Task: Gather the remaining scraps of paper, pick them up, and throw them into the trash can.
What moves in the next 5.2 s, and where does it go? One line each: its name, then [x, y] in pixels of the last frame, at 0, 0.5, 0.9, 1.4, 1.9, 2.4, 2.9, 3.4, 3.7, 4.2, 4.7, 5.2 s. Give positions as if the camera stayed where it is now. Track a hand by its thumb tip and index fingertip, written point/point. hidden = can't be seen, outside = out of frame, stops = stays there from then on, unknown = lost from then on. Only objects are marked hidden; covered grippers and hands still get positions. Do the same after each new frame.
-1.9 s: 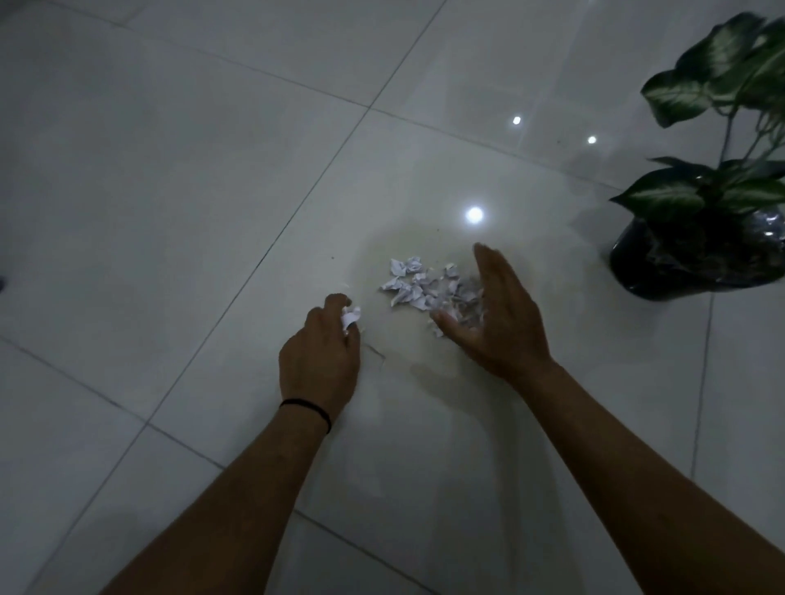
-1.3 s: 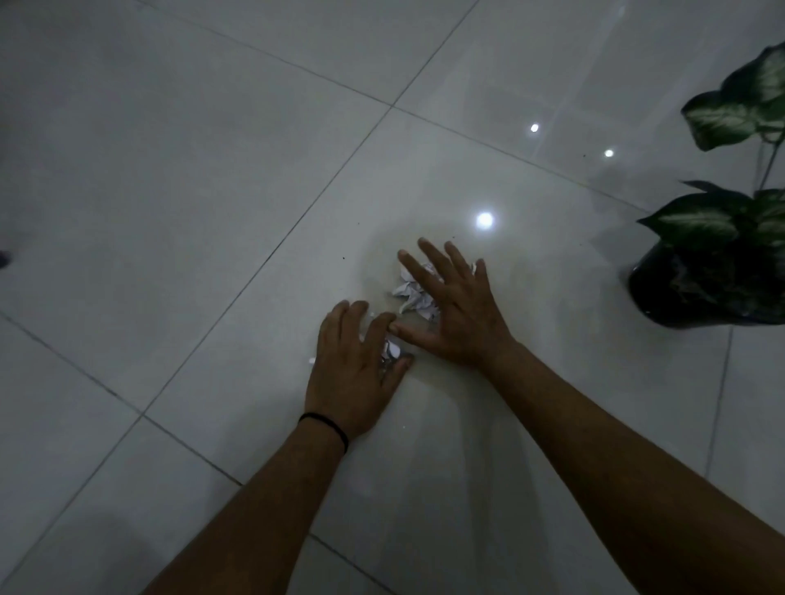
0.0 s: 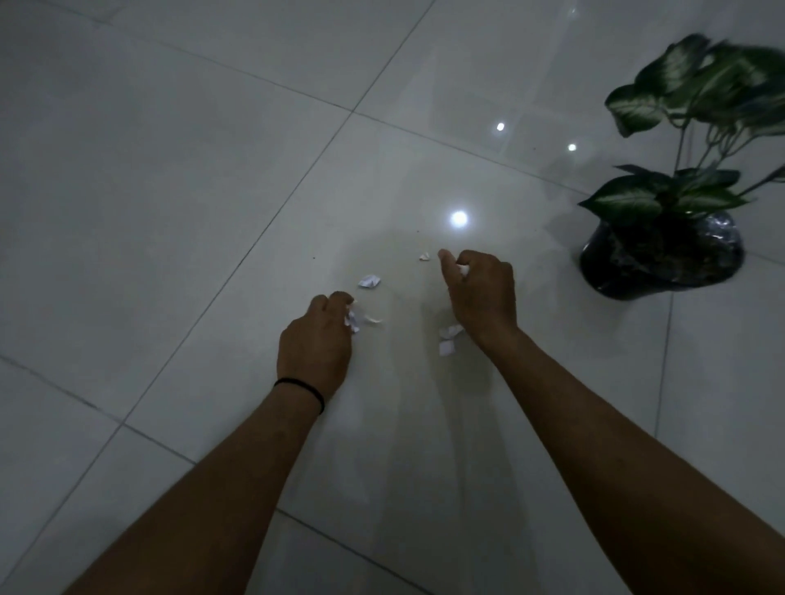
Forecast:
bunch of white paper scraps: [351, 320] [359, 330] [353, 299] [377, 283] [341, 289] [344, 292] [358, 279] [616, 291] outside hidden hidden hidden
bunch of white paper scraps: [464, 270] [460, 313] [446, 344] [446, 333] [464, 292] [435, 255] [432, 281] [644, 311] outside hidden hidden hidden
left hand: [348, 314]/[345, 310] [361, 317]/[348, 324] [350, 297]/[347, 308] [388, 279]/[369, 276] [350, 291]/[340, 313] [352, 282]/[338, 310] [359, 272]/[349, 298] [623, 287]/[613, 318] outside unknown
right hand: [453, 251]/[463, 285] [438, 299]/[461, 309] [407, 364]/[448, 317] [433, 318]/[453, 336] [450, 278]/[463, 310] [420, 248]/[440, 250] [430, 284]/[444, 299] [685, 327]/[697, 370] outside unknown

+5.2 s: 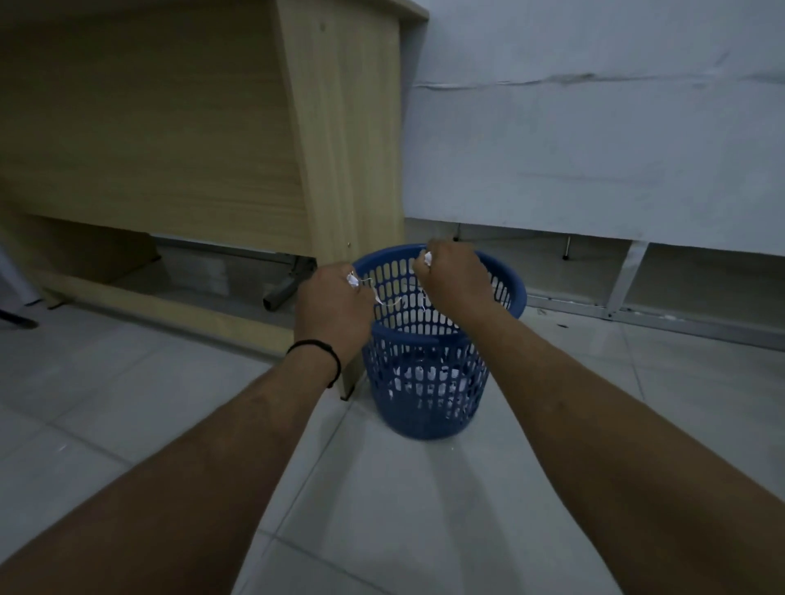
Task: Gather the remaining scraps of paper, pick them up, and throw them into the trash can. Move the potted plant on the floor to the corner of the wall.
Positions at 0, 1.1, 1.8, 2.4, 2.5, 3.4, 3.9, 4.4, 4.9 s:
bunch of white paper scraps: [353, 280] [404, 251] hidden hidden hidden hidden hidden hidden hidden
bunch of white paper scraps: [428, 259] [424, 378] [424, 378] [424, 378] [424, 378] [424, 378] hidden hidden hidden
left hand: [357, 285]/[354, 301] [410, 249]/[408, 265] [431, 295]/[411, 274] [389, 285]/[387, 295] [381, 290]/[378, 303] outside unknown
right hand: [427, 256]/[431, 269] [434, 299]/[444, 315] [432, 299]/[443, 313] [433, 297]/[439, 310] [435, 290]/[436, 301] outside unknown

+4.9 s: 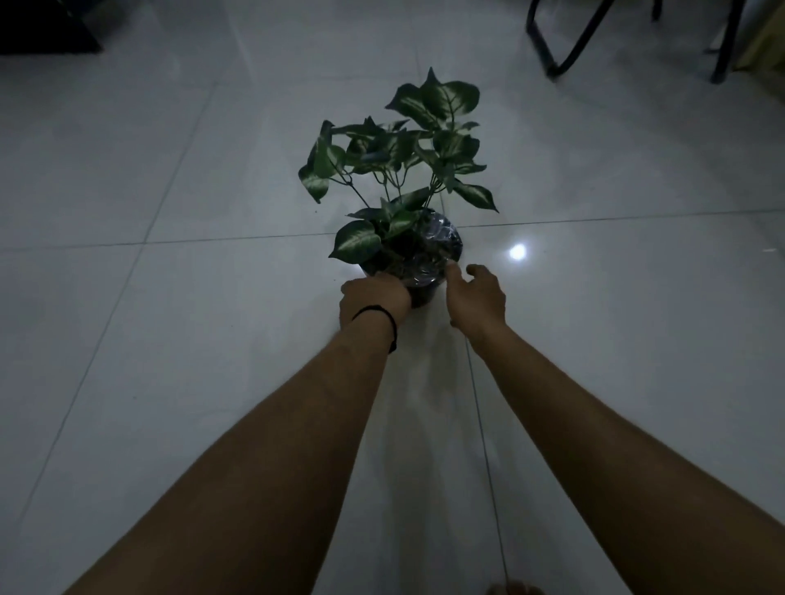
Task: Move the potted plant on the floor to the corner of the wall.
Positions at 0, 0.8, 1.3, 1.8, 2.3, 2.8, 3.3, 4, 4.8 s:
leafy potted plant: [402, 209] [393, 207] [330, 204] hidden hidden hidden hidden outside outside
left hand: [383, 272]/[371, 292] [364, 258]/[360, 250] [234, 267]/[242, 254] unknown
right hand: [445, 259]/[465, 267] [430, 261]/[423, 260] [362, 276]/[361, 266] unknown

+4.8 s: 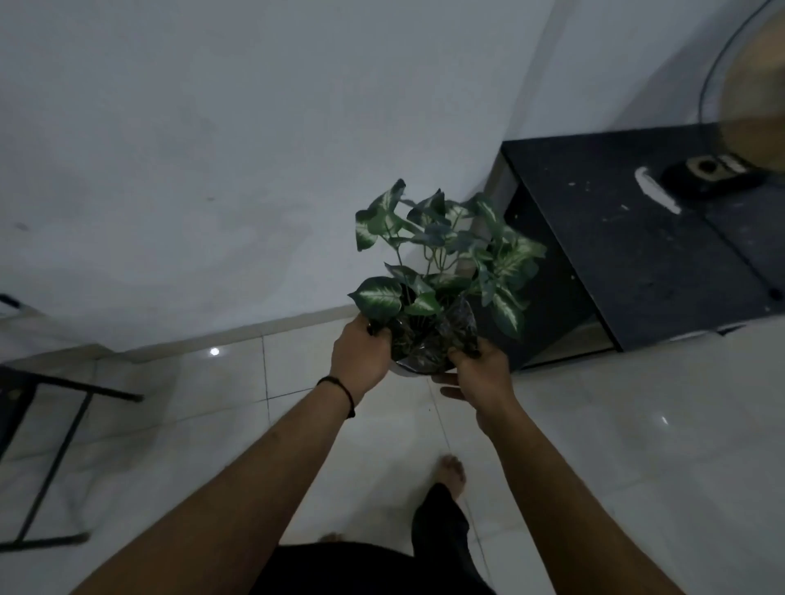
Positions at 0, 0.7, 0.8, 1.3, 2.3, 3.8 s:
leafy potted plant: [432, 285] [436, 276] [431, 283] [413, 316] [394, 310] [420, 298]
left hand: [388, 331]/[390, 322] [408, 307]/[412, 304] [407, 312]/[411, 307] [394, 340]/[392, 336] [384, 336]/[375, 326] [409, 325]/[403, 315]
right hand: [454, 354]/[453, 341] [458, 310]/[456, 301] [452, 315]/[450, 307] [428, 336]/[429, 333] [410, 330]/[410, 323] [438, 319]/[438, 313]

